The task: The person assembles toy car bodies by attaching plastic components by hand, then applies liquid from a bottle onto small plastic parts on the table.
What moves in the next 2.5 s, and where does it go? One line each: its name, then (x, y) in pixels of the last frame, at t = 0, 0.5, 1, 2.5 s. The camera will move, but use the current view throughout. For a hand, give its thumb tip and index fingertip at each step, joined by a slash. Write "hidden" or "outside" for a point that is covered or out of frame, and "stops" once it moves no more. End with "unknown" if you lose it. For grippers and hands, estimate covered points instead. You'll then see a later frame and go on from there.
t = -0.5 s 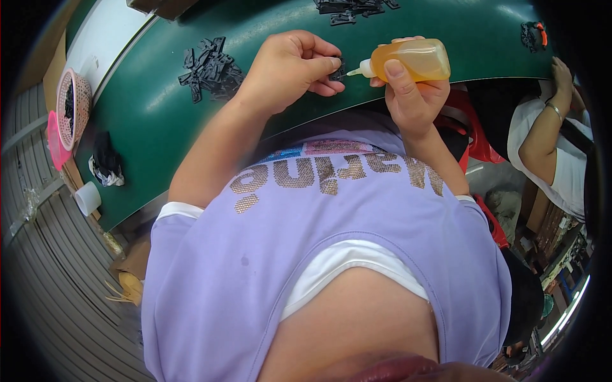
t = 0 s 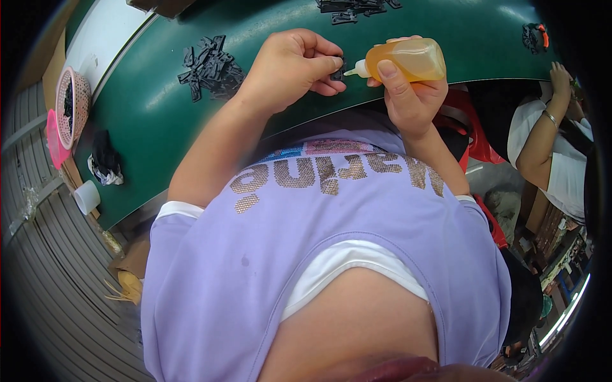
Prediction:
squeeze bottle of amber liquid: (404, 61) (467, 54) (478, 54) (467, 44)
small black plastic part: (341, 69) (345, 69) (386, 49) hidden
right hand: (382, 66)/(397, 43) (472, 55)/(463, 36) (487, 55)/(475, 42) (472, 46)/(464, 39)

